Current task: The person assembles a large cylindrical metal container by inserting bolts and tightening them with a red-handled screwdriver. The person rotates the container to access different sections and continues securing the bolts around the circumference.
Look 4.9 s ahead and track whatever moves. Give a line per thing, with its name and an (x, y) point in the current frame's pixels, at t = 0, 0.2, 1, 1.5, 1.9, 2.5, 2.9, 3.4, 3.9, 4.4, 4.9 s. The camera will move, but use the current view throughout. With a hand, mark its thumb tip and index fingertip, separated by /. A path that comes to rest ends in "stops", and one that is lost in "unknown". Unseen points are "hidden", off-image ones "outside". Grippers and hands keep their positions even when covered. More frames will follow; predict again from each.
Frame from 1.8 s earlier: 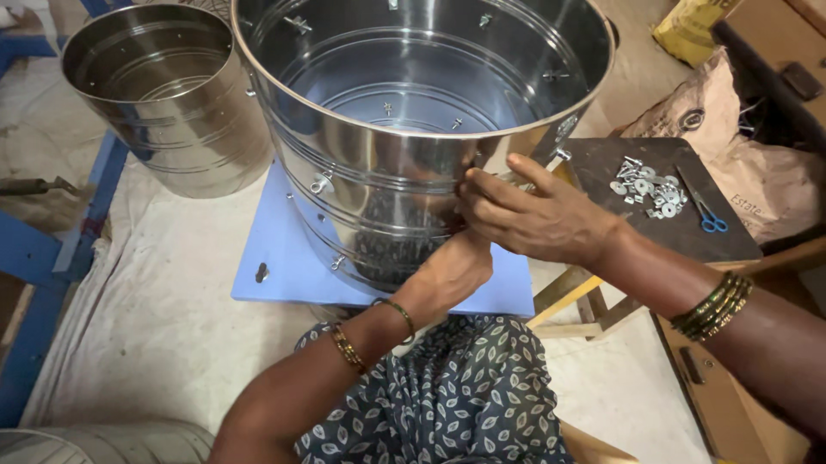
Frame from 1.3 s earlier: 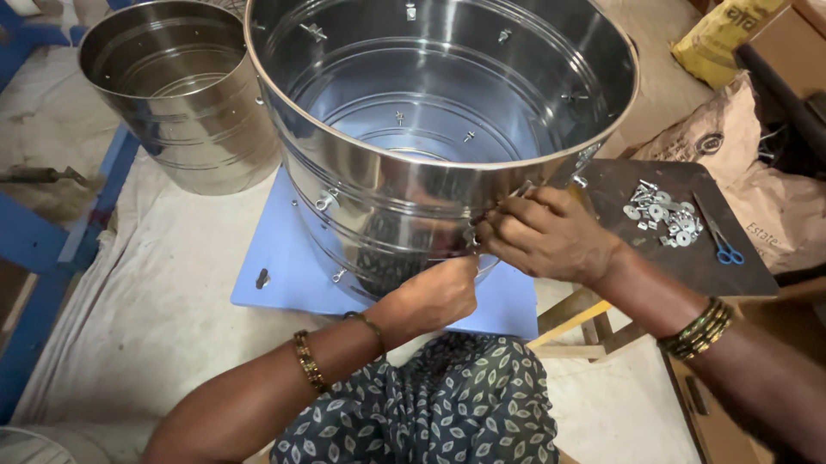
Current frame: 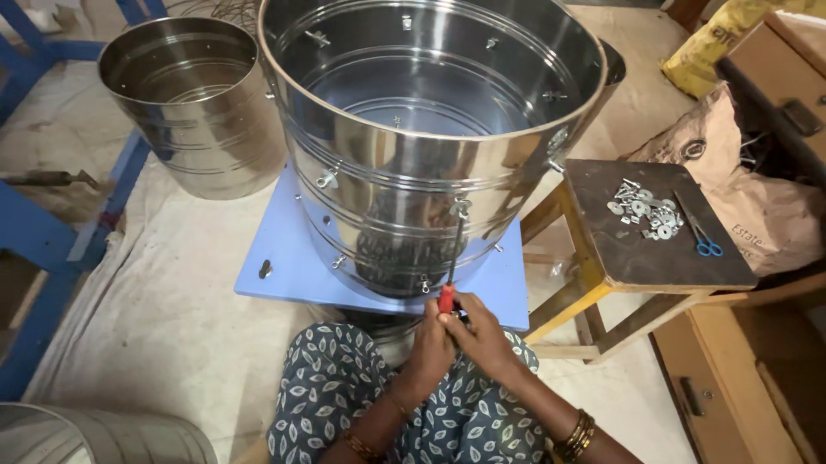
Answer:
large stainless steel drum with eye bolts: (423, 139) (423, 139) (427, 129) (415, 126) (442, 137) (434, 141) stops
red-handled screwdriver: (449, 286) (448, 287) (460, 311) (450, 317) (448, 349) (556, 314) (611, 248) (576, 218) (525, 208) (449, 256) (402, 233)
left hand: (449, 315)/(443, 295) (450, 318)/(447, 299) (607, 128)/(601, 91) (597, 117)/(562, 120) (491, 129)/(462, 134) (463, 229)/(468, 121) (446, 205)/(472, 124) (438, 183)/(469, 124) (448, 235)/(426, 180) (422, 293)/(422, 272) (353, 246)/(329, 227)
right hand: (443, 317)/(446, 288) (448, 313)/(448, 290) (468, 330)/(465, 323) (461, 339)/(462, 340) (461, 362)/(452, 353) (579, 335)/(573, 310) (666, 275)/(660, 236) (631, 233)/(623, 202) (563, 210)/(550, 189) (442, 277)/(436, 274) (405, 258)/(383, 231)

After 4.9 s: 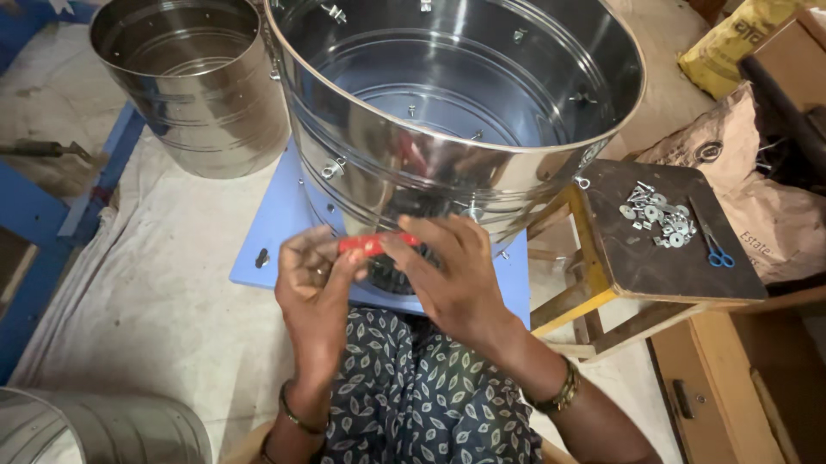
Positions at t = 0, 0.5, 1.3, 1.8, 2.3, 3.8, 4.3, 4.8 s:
red-handled screwdriver: (407, 240) (414, 170) (544, 210) (539, 227) (478, 266) (441, 237) stops
left hand: (351, 250)/(326, 227) (375, 120)/(390, 76) (412, 159)/(410, 135) (432, 176)/(415, 129) (409, 184)/(376, 112) (418, 225)/(393, 113) (408, 199)/(386, 114) (388, 163)/(363, 121)
right hand: (409, 268)/(387, 241) (403, 200)/(383, 162) (601, 183)/(613, 177) (544, 234)/(564, 216) (478, 273)/(465, 276) (399, 243)/(380, 253) (394, 259)/(410, 272) (385, 264)/(400, 264)

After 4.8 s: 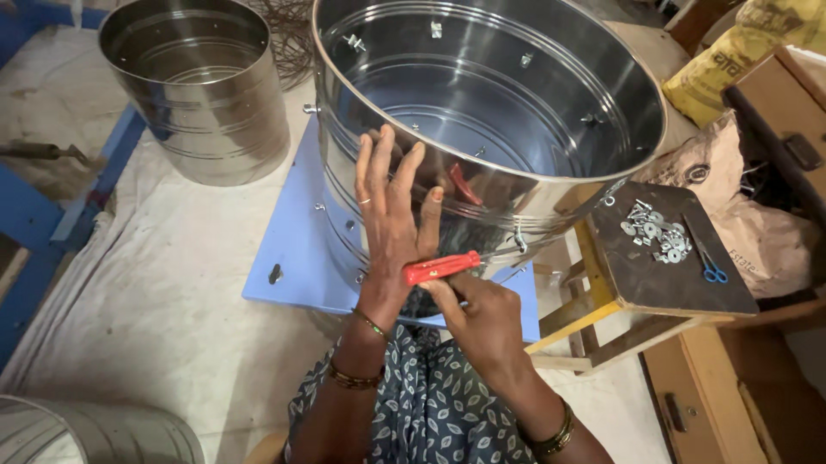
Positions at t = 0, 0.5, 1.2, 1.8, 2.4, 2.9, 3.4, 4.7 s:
large stainless steel drum with eye bolts: (470, 155) (471, 156) (472, 134) (487, 120) (495, 142) (496, 149) (480, 145) (466, 152)
red-handled screwdriver: (475, 259) (410, 269) (496, 249) (578, 230) (644, 207) (724, 324) (784, 413) (594, 248)
left hand: (438, 186)/(417, 146) (413, 173)/(398, 135) (422, 123)/(409, 134) (420, 136)/(408, 147) (421, 135)/(410, 144) (610, 185)/(579, 176) (681, 154)/(652, 150) (524, 160)/(485, 166)
right hand: (427, 284)/(439, 283) (408, 284)/(377, 269) (422, 261)/(416, 255) (621, 199)/(607, 170) (756, 142)/(748, 121) unknown

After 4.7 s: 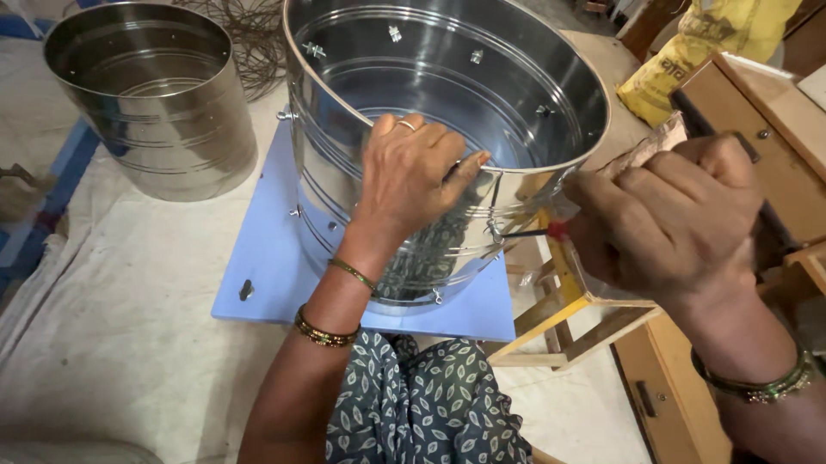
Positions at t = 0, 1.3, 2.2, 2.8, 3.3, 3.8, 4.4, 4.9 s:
large stainless steel drum with eye bolts: (434, 152) (462, 150) (491, 149) stops
red-handled screwdriver: (550, 231) (545, 245) (422, 262) (578, 209) (475, 274) (426, 250) (585, 197) (450, 278)
left hand: (486, 158)/(452, 164) (473, 168)/(462, 155) (383, 280)/(378, 263) (513, 248)/(504, 195) (457, 293)/(453, 276) (395, 261)/(384, 246) (477, 258)/(467, 217) (433, 297)/(435, 289)
right hand: (598, 184)/(581, 183) (581, 226)/(576, 232) (411, 291)/(424, 292) (594, 194)/(640, 171) (492, 278)/(464, 287) (434, 285)/(437, 264) (615, 173)/(646, 158) (455, 300)/(445, 300)

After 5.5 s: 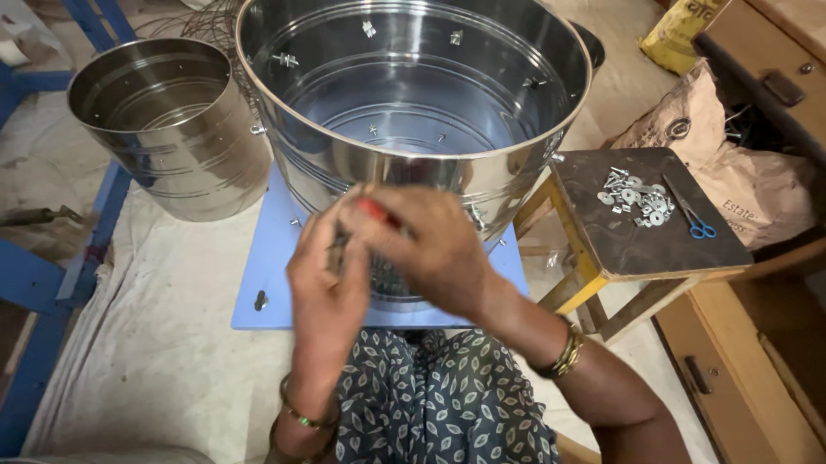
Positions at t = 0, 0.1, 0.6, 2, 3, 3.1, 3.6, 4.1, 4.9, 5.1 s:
large stainless steel drum with eye bolts: (407, 150) (407, 150) (407, 150) (410, 145) (404, 148) (400, 150) (390, 152) (390, 153) (405, 148) (408, 140)
red-handled screwdriver: (385, 217) (418, 166) (527, 240) hidden (531, 251) (523, 255) (490, 269) (456, 280) (490, 337) (517, 341)
left hand: (366, 235)/(357, 195) (404, 215)/(393, 170) (430, 302)/(432, 285) (342, 142)/(343, 131) (395, 210)/(347, 133) (397, 209)/(345, 135) (398, 205)/(339, 135) (406, 207)/(346, 138) (443, 178)/(398, 143) (540, 158)/(513, 154)
right hand: (378, 232)/(353, 207) (410, 196)/(391, 159) (557, 235)/(549, 244) (402, 171)/(391, 150) (544, 259)/(542, 254) (534, 261)/(528, 259) (496, 281)/(484, 275) (456, 294)/(429, 297) (483, 359)/(470, 368) (500, 351)/(486, 366)

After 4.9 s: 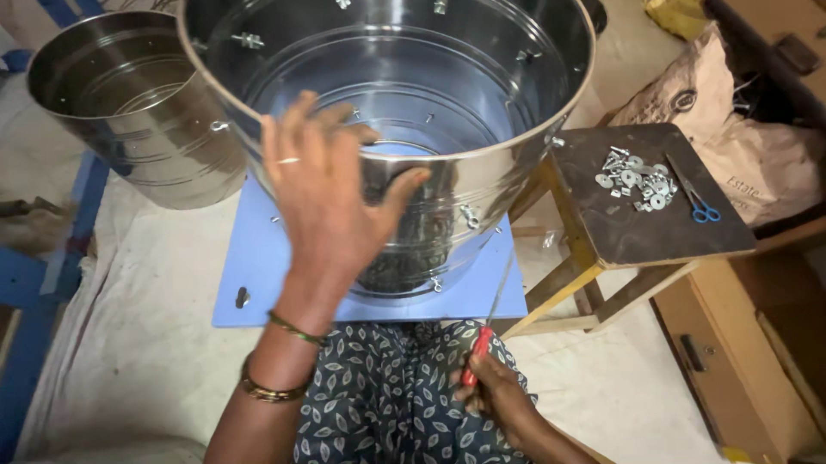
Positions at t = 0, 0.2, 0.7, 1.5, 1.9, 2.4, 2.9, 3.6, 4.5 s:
large stainless steel drum with eye bolts: (385, 139) (383, 131) (371, 130) (390, 150) stops
red-handled screwdriver: (485, 331) (513, 334) (491, 342) (568, 283) (600, 250) (607, 225) (539, 225) (402, 274) (459, 236)
left hand: (428, 174)/(375, 135) (537, 149)/(507, 144) (606, 114)/(565, 111) (431, 159)/(391, 164) (428, 162)/(391, 167) (426, 164)/(391, 168) (406, 184)/(386, 167) (374, 312)/(368, 285) (428, 301)/(424, 275)
right hand: (477, 354)/(465, 362) (495, 346)/(481, 360) (483, 361)/(470, 377) (595, 303)/(599, 279) (641, 271)/(639, 238) (658, 244)/(654, 209) (583, 242)/(582, 213) (379, 304)/(385, 299) (483, 253)/(483, 243)

